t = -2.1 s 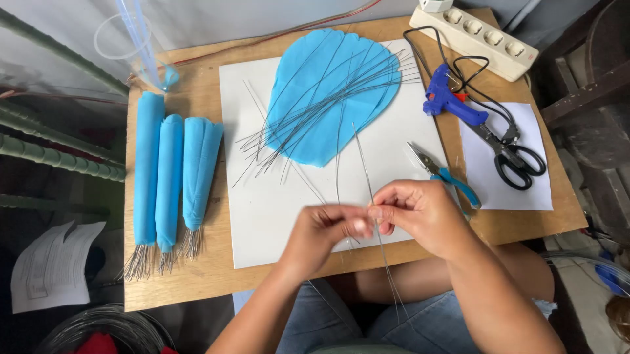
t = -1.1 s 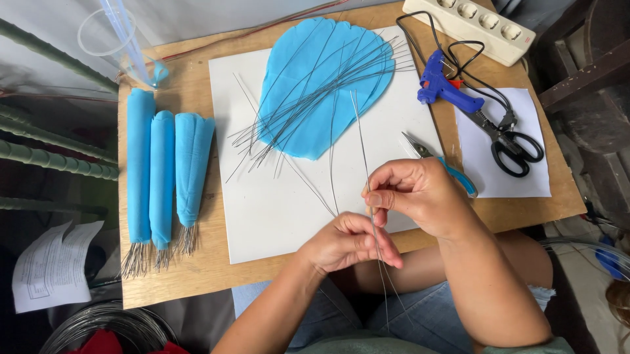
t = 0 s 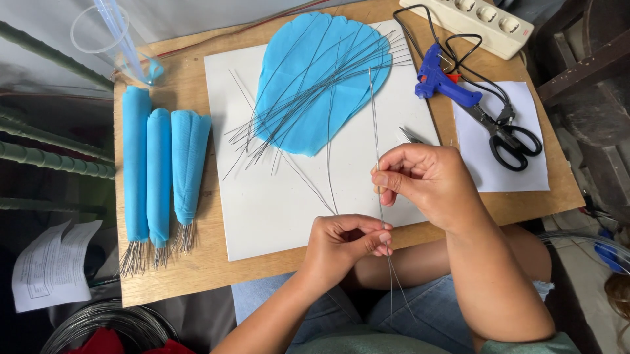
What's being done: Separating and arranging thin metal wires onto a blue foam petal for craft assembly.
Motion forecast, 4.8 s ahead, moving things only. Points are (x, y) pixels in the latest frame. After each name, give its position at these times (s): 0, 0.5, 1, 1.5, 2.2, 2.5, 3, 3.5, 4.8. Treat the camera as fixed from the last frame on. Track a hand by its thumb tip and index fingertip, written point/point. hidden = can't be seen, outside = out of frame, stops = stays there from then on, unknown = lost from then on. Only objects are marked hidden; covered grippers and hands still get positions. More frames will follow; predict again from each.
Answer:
pair of thin metal wires: (380, 197) (355, 196) (357, 185) (348, 168) (348, 165) (334, 174) (326, 182) (287, 177) (378, 252)
left hand: (392, 237)/(390, 230) (366, 205)/(363, 202) (367, 187)/(363, 185) (367, 240)/(382, 232) (374, 225)/(375, 226) (363, 212)/(361, 209) (348, 209)/(348, 205) (329, 203)/(329, 205) (375, 252)/(377, 256)
right hand: (376, 178)/(378, 175) (385, 202)/(386, 199) (371, 226)/(368, 229) (348, 185)/(351, 187) (348, 177)/(350, 178) (357, 185)/(353, 175) (367, 237)/(363, 235) (378, 239)/(367, 233) (432, 211)/(408, 225)

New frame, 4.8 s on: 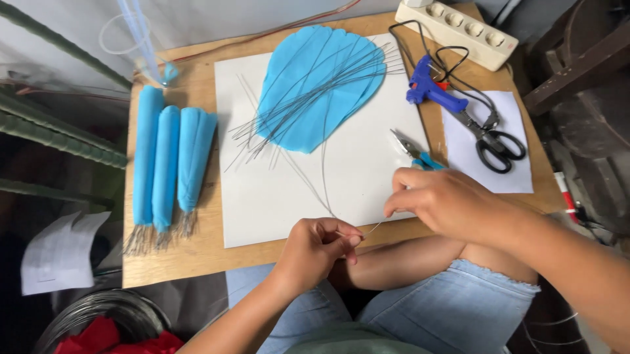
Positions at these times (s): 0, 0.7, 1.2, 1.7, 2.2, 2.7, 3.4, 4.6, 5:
blue-handled needle-nose pliers: (419, 159) (425, 146) (429, 250) (401, 243) (391, 241) (401, 250) (399, 249) (412, 216) (420, 228)
pair of thin metal wires: (362, 236) (363, 220) (369, 207) (293, 253) (287, 264) (290, 267) (290, 271) (282, 269) (328, 150)
left hand: (358, 236)/(361, 240) (359, 215)/(364, 220) (364, 199)/(368, 204) (366, 226)/(375, 233) (365, 238)/(362, 228) (370, 231)/(363, 229) (374, 232)/(364, 230) (348, 243)/(361, 234) (346, 220)/(346, 224)
right hand: (412, 200)/(390, 212) (439, 163)/(446, 155) (449, 274)/(437, 285) (425, 272)/(413, 245) (406, 265)/(395, 276) (411, 277)/(409, 292) (386, 251)/(384, 242) (383, 229)/(391, 233) (398, 238)/(406, 247)

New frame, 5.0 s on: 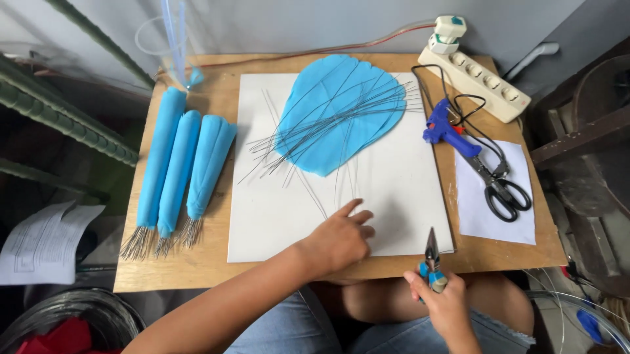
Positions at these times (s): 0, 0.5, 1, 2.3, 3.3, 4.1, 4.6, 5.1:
blue-handled needle-nose pliers: (432, 267) (431, 223) (460, 197) stops
bundle of thin metal wires: (332, 121) (332, 121) (332, 121) (313, 123) (319, 113) (317, 114) (298, 95) outside
left hand: (358, 249)/(358, 254) (330, 219)/(337, 203) (268, 141)/(265, 125) (278, 139)/(274, 128) (324, 117)/(306, 103) (309, 123)/(307, 108) (301, 94)/(299, 97) outside
right hand: (408, 274)/(415, 284) (416, 235)/(421, 225) (452, 208)/(471, 201) (332, 100)/(341, 103) (333, 105)/(333, 108) (336, 112)/(337, 113) (339, 105)/(339, 111) (333, 83)/(320, 97)

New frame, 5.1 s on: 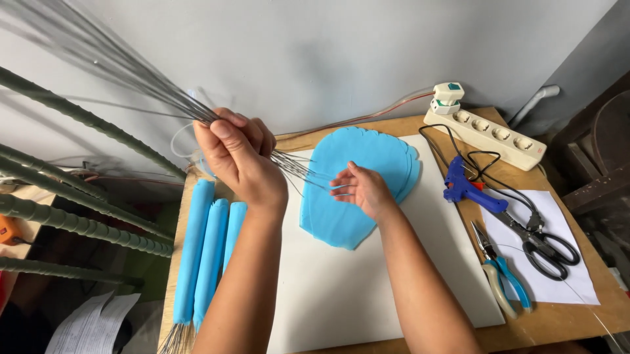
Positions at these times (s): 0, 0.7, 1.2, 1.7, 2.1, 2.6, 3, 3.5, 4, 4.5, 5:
bundle of thin metal wires: (222, 123) (285, 117) (306, 128) (292, 121) (277, 120) (253, 112) (238, 105) (241, 102) (239, 106) (305, 127) (304, 145)
left hand: (217, 123)/(243, 125) (286, 122)/(308, 122) (305, 133)/(325, 151) (291, 126)/(314, 145) (274, 124)/(300, 144) (247, 114)/(275, 136) (228, 107)/(259, 130) (230, 104)/(259, 127) (230, 104)/(258, 128) (301, 130)/(320, 151) (306, 150)/(323, 172)
right hand: (348, 162)/(338, 175) (351, 161)/(324, 167) (353, 165)/(337, 164) (343, 163)/(323, 173) (332, 166)/(334, 190) (330, 191)/(330, 190) (336, 191)/(333, 185) (338, 196)/(329, 187) (344, 175)/(334, 174) (348, 160)/(318, 171) (345, 164)/(312, 173)

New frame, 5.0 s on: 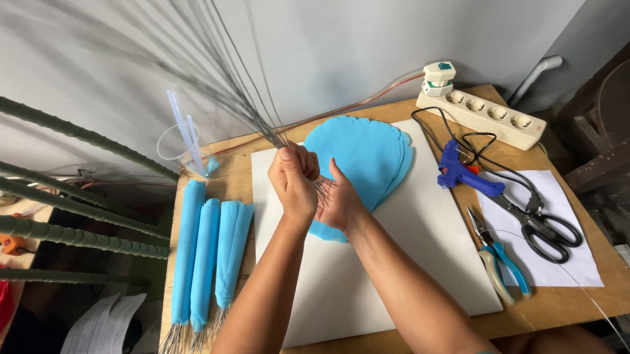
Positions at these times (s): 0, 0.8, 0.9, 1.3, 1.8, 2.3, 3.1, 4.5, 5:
bundle of thin metal wires: (280, 144) (293, 153) (300, 154) (306, 151) (332, 105) (327, 115) (334, 115) (408, 168) (392, 148)
left hand: (281, 149)/(302, 169) (291, 160)/(314, 180) (297, 160)/(316, 183) (310, 179)/(316, 208) (327, 184)/(333, 199) (333, 188)/(332, 197) (327, 184)/(336, 195) (381, 214)/(378, 223) (373, 206)/(377, 217)
right hand: (332, 157)/(300, 169) (324, 165)/(309, 176) (320, 177)/(308, 182) (336, 155)/(322, 132) outside/(322, 81) (256, 15)/(300, 98) (318, 84)/(306, 110) (468, 64)/(447, 107) (419, 46)/(414, 92)

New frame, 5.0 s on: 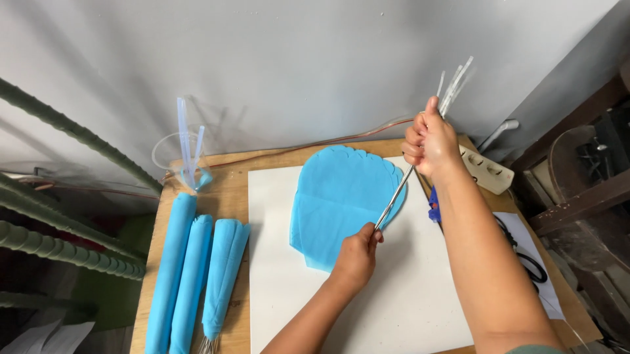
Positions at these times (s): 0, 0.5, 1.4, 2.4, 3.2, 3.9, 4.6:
bundle of thin metal wires: (404, 182) (384, 200) (376, 201) (352, 204) (339, 207) (302, 185) (302, 185)
single thin metal wire: hidden hidden hidden hidden (357, 209) (412, 192) (388, 190)
left hand: (378, 235)/(381, 246) (367, 224)/(392, 232) (369, 227)/(379, 225) (349, 217)/(354, 221) (341, 214)/(349, 221) (314, 201)/(322, 208) (306, 199)/(312, 207)
right hand: (437, 97)/(429, 135) (392, 113)/(400, 148) (407, 100)/(397, 125) (355, 207)/(355, 208) (356, 204)/(356, 205) (436, 182)/(436, 183) (393, 185)/(394, 186)

